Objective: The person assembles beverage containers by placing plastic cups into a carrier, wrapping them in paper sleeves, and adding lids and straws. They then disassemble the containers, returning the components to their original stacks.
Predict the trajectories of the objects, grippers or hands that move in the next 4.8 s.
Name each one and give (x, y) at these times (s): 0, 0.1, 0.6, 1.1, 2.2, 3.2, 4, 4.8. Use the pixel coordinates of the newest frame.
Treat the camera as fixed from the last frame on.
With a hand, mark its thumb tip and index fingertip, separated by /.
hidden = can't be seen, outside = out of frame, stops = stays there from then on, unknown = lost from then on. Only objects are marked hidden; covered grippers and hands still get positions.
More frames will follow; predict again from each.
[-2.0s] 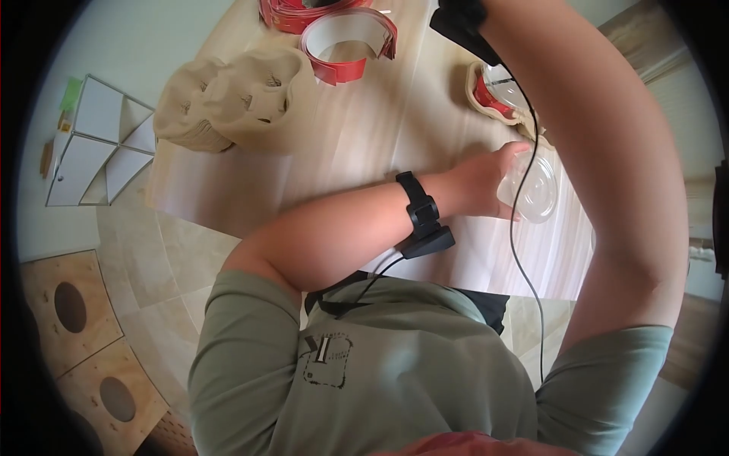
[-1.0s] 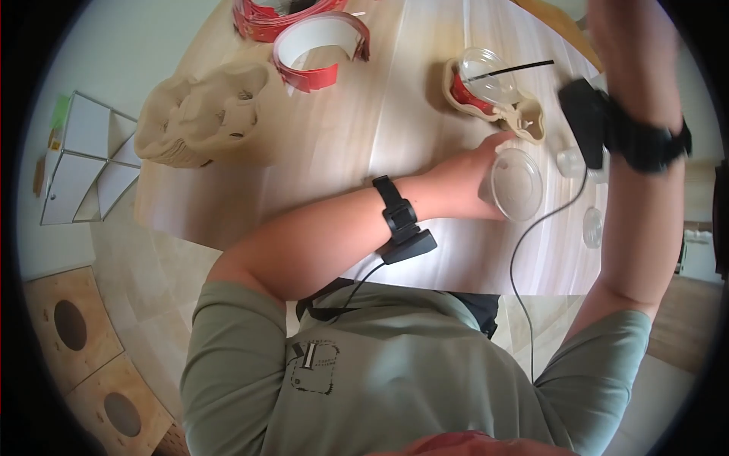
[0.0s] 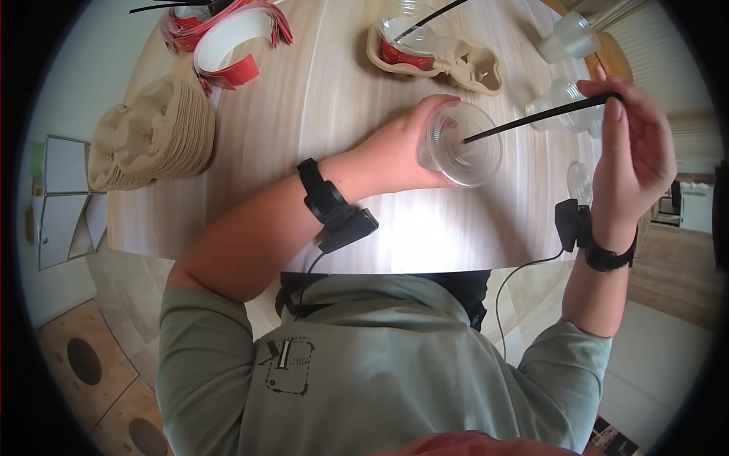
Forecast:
clear plastic cup: (452, 144) (452, 144) (448, 143) (461, 145) (479, 152) (487, 144) (518, 141) (470, 144)
clear plastic lid: (466, 144) (467, 144) (462, 143) (472, 141) (487, 149) (494, 141) (543, 142) (474, 142)
black straw: (538, 117) (523, 122) (488, 128) (483, 120) (487, 123) (504, 116) (549, 128) (483, 116)
red paper sleeve: (231, 34) (231, 34) (231, 34) (231, 34) (242, 29) (338, 16) (441, 132) (455, 137)
left hand: (454, 184)/(456, 101) (453, 183)/(455, 101) (453, 183)/(453, 99) (452, 184)/(441, 81) (253, 67)/(257, 61) (317, 84)/(331, 71) (402, 200)/(423, 186) (441, 184)/(458, 122)
right hand: (605, 97)/(604, 73) (583, 103)/(583, 80) (511, 145)/(526, 85) (476, 196)/(468, 101) (486, 193)/(485, 124) (492, 184)/(497, 114) (521, 204)/(539, 99) (474, 188)/(478, 112)

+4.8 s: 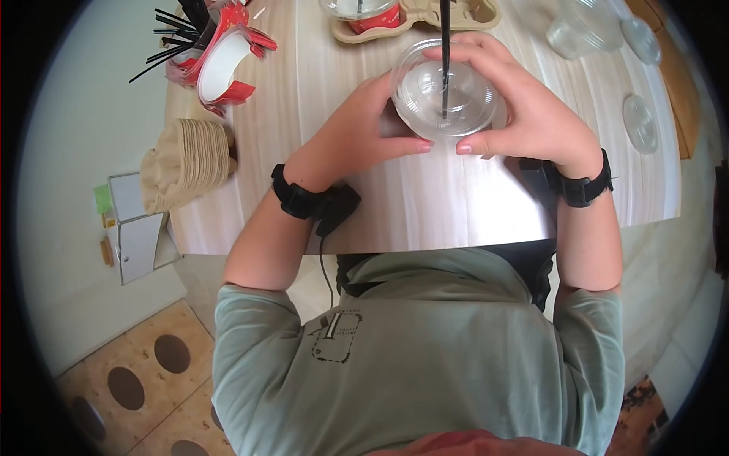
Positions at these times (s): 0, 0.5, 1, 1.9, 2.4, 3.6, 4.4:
clear plastic cup: (441, 93) (434, 97) (430, 95) (425, 73) (422, 74) (415, 77) (406, 77)
clear plastic lid: (444, 89) (438, 92) (430, 86) (417, 54) (412, 56) (407, 59) (402, 56)
black straw: (445, 55) (431, 62) (421, 65) (414, 53) (412, 55) (407, 59) (404, 60)
red paper sleeve: (433, 89) (441, 106) (419, 107) (416, 102) (419, 102) (409, 107) (396, 111)
left hand: (429, 147)/(432, 71) (421, 142)/(423, 73) (426, 136)/(414, 62) (413, 112)/(405, 63) (411, 109)/(396, 65) (417, 112)/(403, 66) (387, 87)/(392, 57)
right hand: (465, 145)/(436, 52) (519, 144)/(481, 36) (450, 147)/(428, 73) (430, 118)/(411, 41) (427, 105)/(435, 77) (416, 95)/(411, 47) (418, 99)/(416, 69)

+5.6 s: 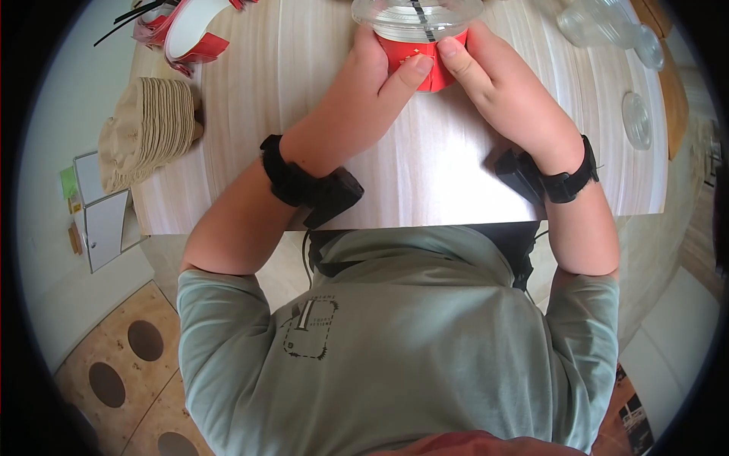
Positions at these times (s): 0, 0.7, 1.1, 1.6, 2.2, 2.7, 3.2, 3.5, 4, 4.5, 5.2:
clear plastic cup: (419, 34) (418, 29) (420, 33) (419, 37) (411, 47) (426, 38) (428, 40) (439, 43) (421, 36) (419, 36) (443, 36)
clear plastic lid: (417, 9) (419, 7) (418, 10) (419, 19) (411, 24) (427, 24) (432, 29) (444, 34) (427, 29) (425, 30) (465, 18)
black straw: (421, 17) (424, 18) (424, 21) (423, 20) (414, 22) (424, 19) (426, 17) (435, 10) outside outside outside
red paper sleeve: (421, 62) (420, 60) (422, 62) (420, 63) (415, 76) (414, 63) (424, 56) (432, 53) (418, 43) (418, 42) (424, 60)
left hand: (419, 55)/(407, 8) (382, 44)/(388, 19) (404, 47)/(395, 8) (426, 54)/outside (417, 70)/(393, 9) (440, 68)/outside (424, 77)/(408, 0) (426, 79)/outside (420, 95)/outside (391, 52)/outside (404, 51)/outside
right hand: (431, 45)/(445, 47) (432, 55)/(427, 22) (429, 58)/(435, 21) (438, 61)/(425, 2) (419, 99)/(412, 0) (436, 77)/outside (442, 85)/(428, 3) (450, 82)/(437, 8) (442, 81)/outside (442, 80)/outside (439, 76)/outside

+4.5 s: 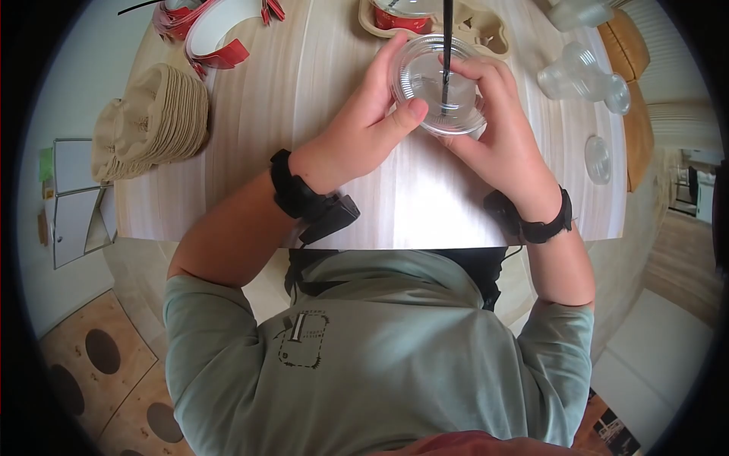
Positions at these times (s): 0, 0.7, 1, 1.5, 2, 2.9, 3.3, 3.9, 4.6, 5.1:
clear plastic cup: (440, 89) (457, 91) (453, 89) (520, 49) (488, 14) (485, 17) (489, 8) outside stops
clear plastic lid: (443, 84) (474, 79) (471, 77) (543, 42) (502, 1) (492, 6) outside outside stops
black straw: (447, 52) (489, 46) (485, 42) (567, 18) outside outside outside outside stops
red paper sleeve: (436, 93) (438, 108) (432, 104) (501, 57) (476, 25) (479, 30) (480, 22) outside stops
two-cup pulp carrier: (439, 25) (439, 25) (439, 25) (439, 25) (439, 25) (439, 25) (447, 20) outside stops
lidded cup with red sleeve and straw: (402, 14) (402, 14) (402, 14) (402, 14) (402, 14) (402, 14) outside outside outside outside
left hand: (419, 99)/(404, 34) (423, 98)/(429, 53) (428, 108)/(426, 55) (412, 97)/(414, 49) (359, 53)/(352, 18) (361, 49)/(348, 19) (384, 34)/(369, 16) outside (360, 55)/(367, 31) (365, 58)/(374, 34)
right hand: (448, 125)/(447, 57) (451, 123)/(468, 57) (446, 117)/(462, 57) (514, 70)/(538, 27) (485, 19)/outside (485, 43)/(539, 8) (488, 46)/(503, 27) (476, 8)/outside (566, 71)/(590, 40) (578, 64)/(598, 48)

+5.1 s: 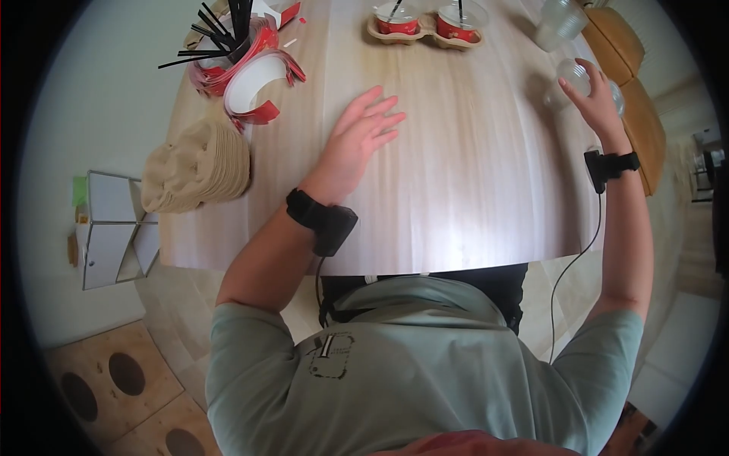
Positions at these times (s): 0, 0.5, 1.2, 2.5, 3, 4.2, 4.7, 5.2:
clear plastic cup: (568, 82) (586, 73) (430, 117) (409, 132) hidden (409, 135) (407, 142) (404, 140)
clear plastic lid: (599, 168) (599, 168) (599, 168) (601, 156) (601, 154) (592, 107) (408, 137) (406, 135)
left hand: (373, 113)/(379, 90) (373, 114)/(380, 92) (416, 158)/(403, 98) (419, 162)/(401, 101) unknown
right hand: (560, 81)/(576, 59) (585, 60)/(602, 44) (432, 140)/(432, 73) (591, 163)/(610, 143) (593, 159)/(612, 138) (593, 129)/(602, 81) (423, 165)/(386, 108) (403, 168)/(376, 113)

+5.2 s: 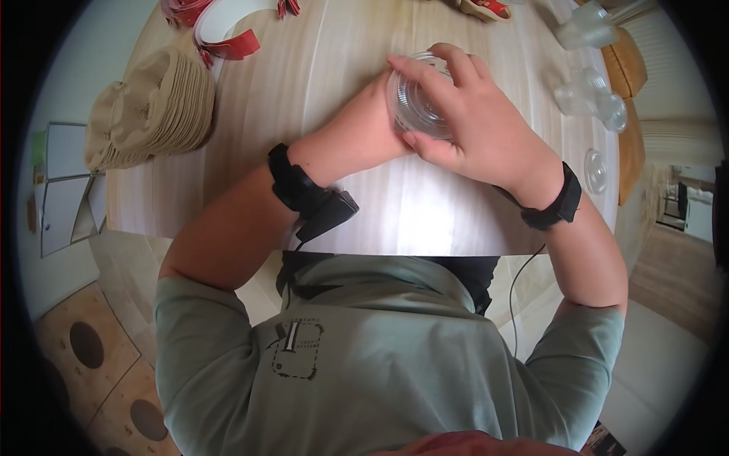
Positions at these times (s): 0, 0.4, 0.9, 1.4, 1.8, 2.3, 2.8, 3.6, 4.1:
clear plastic cup: (418, 103) (418, 100) (419, 99) (423, 98) (407, 90) (408, 90) (410, 89) (415, 90) (417, 91)
clear plastic lid: (428, 97) (428, 96) (410, 93) (397, 82) (389, 74) (393, 73) (393, 71) (415, 76) (419, 78)
black straw: hidden hidden hidden hidden hidden hidden hidden (494, 29) (442, 64)
left hand: (442, 136)/(446, 79) (441, 137)/(441, 78) (432, 136)/(401, 37) (436, 126)/(428, 66) (437, 118)/(426, 65) (438, 112)/(430, 73) (434, 119)/(425, 58) (438, 131)/(425, 60) (438, 126)/(428, 65)
right hand: (416, 137)/(398, 62) (413, 132)/(410, 51) (411, 136)/(419, 34) (410, 125)/(425, 30) outside outside unknown

